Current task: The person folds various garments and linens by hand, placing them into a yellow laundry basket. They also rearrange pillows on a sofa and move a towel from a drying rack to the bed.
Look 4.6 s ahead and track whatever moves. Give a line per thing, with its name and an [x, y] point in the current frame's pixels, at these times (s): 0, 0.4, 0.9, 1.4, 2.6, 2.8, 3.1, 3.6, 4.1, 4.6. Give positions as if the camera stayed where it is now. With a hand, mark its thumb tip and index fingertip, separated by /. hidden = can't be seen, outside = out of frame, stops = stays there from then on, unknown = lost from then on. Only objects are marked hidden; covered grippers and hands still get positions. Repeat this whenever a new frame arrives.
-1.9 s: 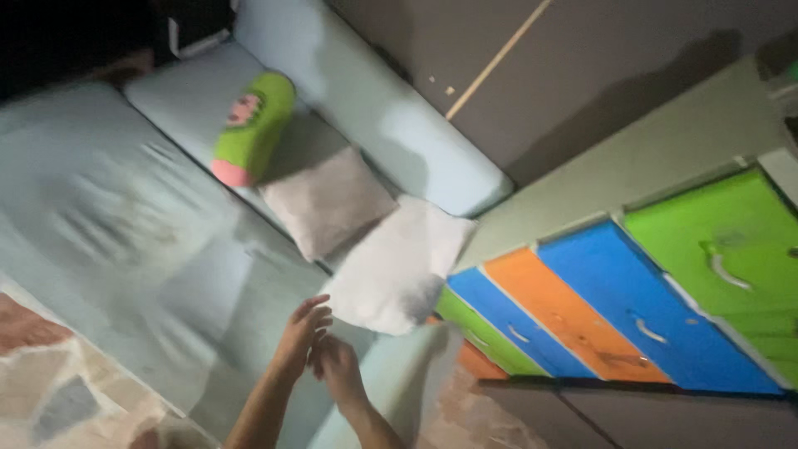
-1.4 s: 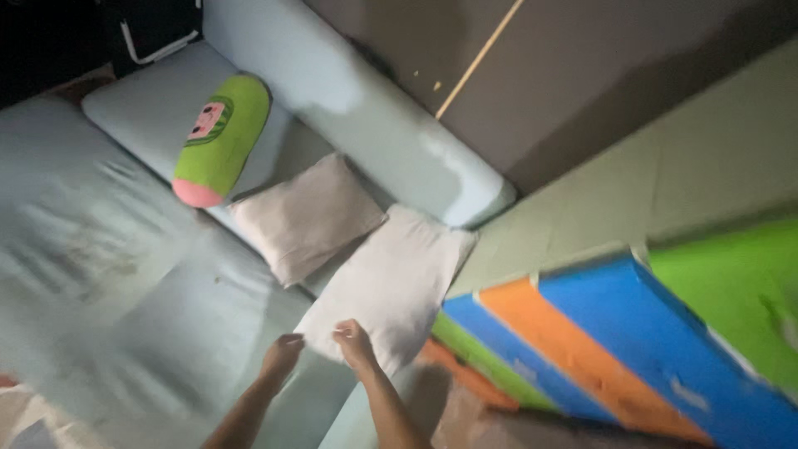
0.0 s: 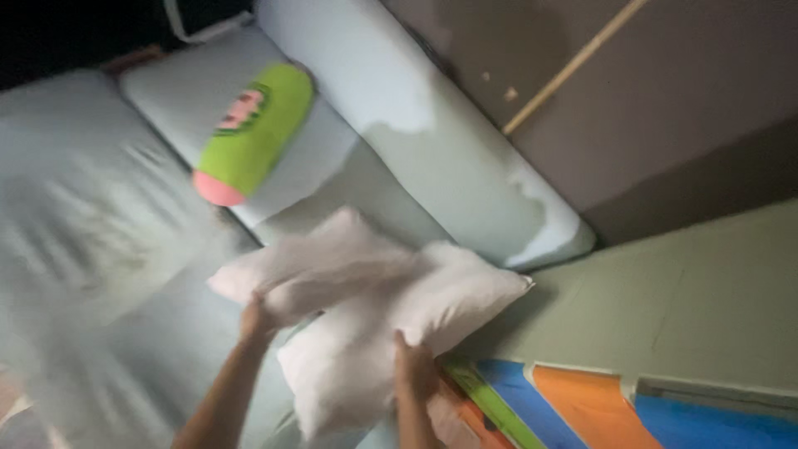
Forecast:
large white pillow: [393, 331] [202, 336] outside outside hidden hidden hidden hidden hidden hidden
small greyish-white pillow: [312, 266] outside hidden outside hidden hidden hidden hidden hidden hidden
green watermelon bolster pillow: [254, 133] [254, 133] [254, 133] [254, 133] [254, 133] [254, 133] [254, 133] [243, 138] [53, 192] outside
left hand: [257, 284]/[272, 282] outside outside outside [107, 207]/[101, 184] [148, 200]/[150, 183] [193, 202]/[195, 189] [173, 207]/[164, 194] [52, 308]/[88, 306] outside
right hand: [398, 332]/[409, 356] [171, 347]/[202, 356] outside outside [176, 193]/[176, 193] [228, 174]/[230, 177] [274, 152]/[273, 157] [238, 162]/[242, 160] [55, 306]/[115, 308] outside

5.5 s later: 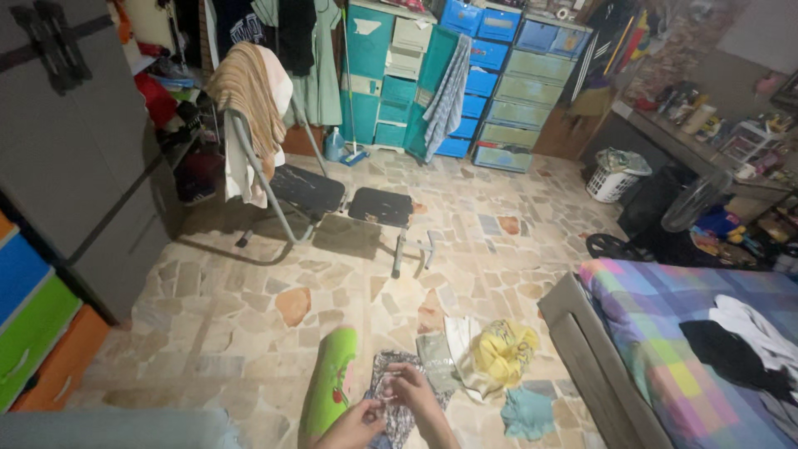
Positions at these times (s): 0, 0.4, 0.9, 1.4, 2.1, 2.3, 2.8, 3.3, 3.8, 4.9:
tan striped towel: [249, 106] [249, 106] [249, 106] [294, 99] [295, 86] [283, 73] [378, 82] [459, 122] [506, 165] [651, 288]
left hand: [389, 421]/[384, 404] [343, 302]/[346, 292] [288, 186]/[288, 180] [288, 133]/[279, 128] [293, 74]/[290, 80] [327, 55]/[329, 62] [417, 95]/[419, 88] [445, 160]/[446, 147] [514, 189]/[519, 202] [507, 160]/[508, 160]
right hand: [395, 381]/[390, 371] [345, 271]/[342, 266] [306, 178]/[303, 175] [302, 131]/[302, 129] [294, 124]/[311, 105] [309, 120]/[323, 108] [427, 127]/[428, 115] [469, 134]/[470, 135] [549, 166]/[558, 166] [502, 141]/[503, 141]

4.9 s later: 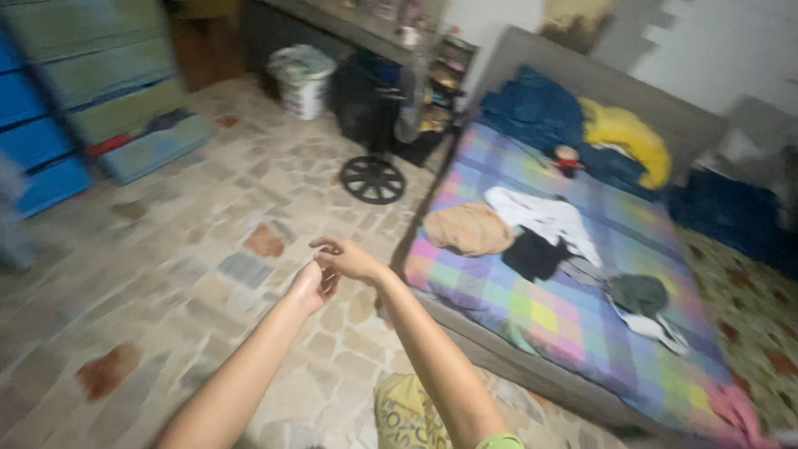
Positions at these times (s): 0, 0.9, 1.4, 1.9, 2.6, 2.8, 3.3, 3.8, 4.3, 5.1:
pale pink towel: outside outside outside outside outside [237, 330] [381, 254] [398, 211] [423, 153] [460, 90]
left hand: [328, 258]/[331, 257] outside unknown
right hand: [319, 259]/[312, 248] outside outside outside [163, 319]/[154, 312] [268, 276]/[254, 276] [392, 202]/[374, 208] [446, 169]/[425, 177] [470, 108]/[447, 105] [543, 102]/[540, 101]

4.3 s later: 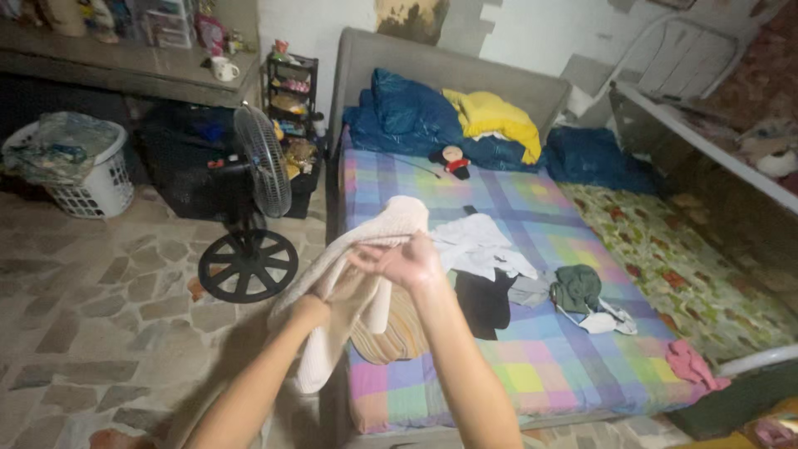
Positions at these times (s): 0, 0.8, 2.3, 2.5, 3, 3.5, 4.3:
pale pink towel: [349, 274] [423, 268] stops
left hand: [334, 300]/[317, 295] [476, 183]/[467, 138] unknown
right hand: [415, 229]/[377, 230] [496, 191]/[481, 180] unknown

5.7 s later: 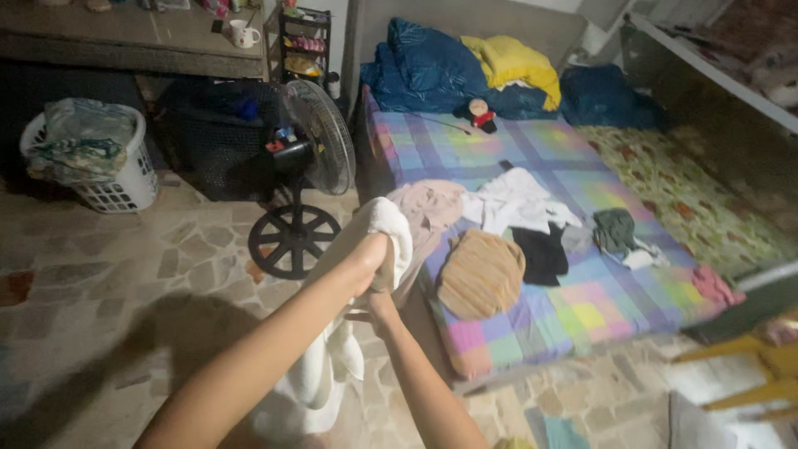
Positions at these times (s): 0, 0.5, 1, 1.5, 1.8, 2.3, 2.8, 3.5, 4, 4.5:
white towel: [349, 299] [431, 136] [422, 134] [436, 84] [436, 84] hidden hidden hidden hidden hidden
left hand: [391, 235]/[399, 233] [428, 151]/[407, 120] [435, 147]/[433, 136] [499, 154]/[504, 152] [553, 193]/[563, 196] [586, 281]/[602, 284] [673, 369]/[681, 369] outside outside outside
right hand: [364, 281]/[355, 278] [455, 120]/[438, 110] [434, 168]/[446, 152] [532, 165]/[528, 166] [596, 238]/[590, 238] [593, 334]/[592, 334] [714, 426]/[712, 421] outside outside outside

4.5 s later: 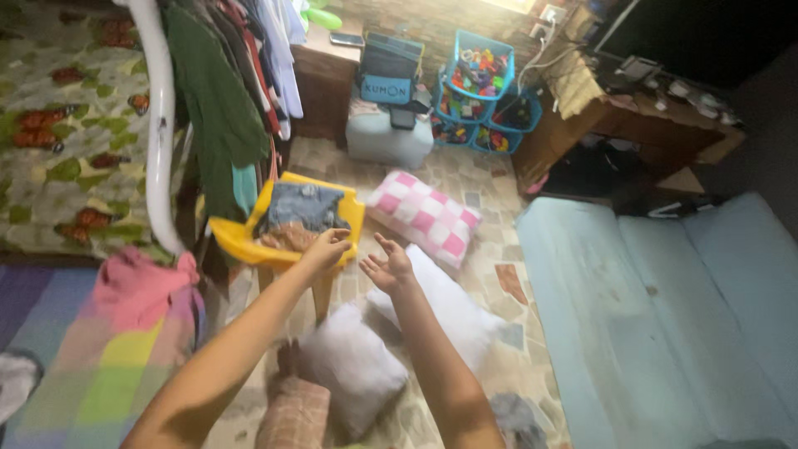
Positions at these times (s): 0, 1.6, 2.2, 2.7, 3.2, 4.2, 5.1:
blue denim garment: [303, 206] [398, 190] [534, 386] outside outside [632, 395] hidden
brown patterned garment: [289, 236] [378, 254] outside outside outside [598, 345] hidden
small pink and white garment: hidden [354, 211] outside outside outside outside hidden
bright pink garment with orange trim: hidden [409, 249] outside outside outside hidden hidden
left hand: [353, 242]/[350, 230] [406, 218]/[406, 218] [600, 444]/[606, 444] outside outside [467, 351]/[458, 334] [283, 329]/[285, 338]
right hand: [384, 239]/[377, 232] [397, 263]/[398, 259] outside outside outside [482, 299]/[476, 287] [342, 298]/[340, 299]

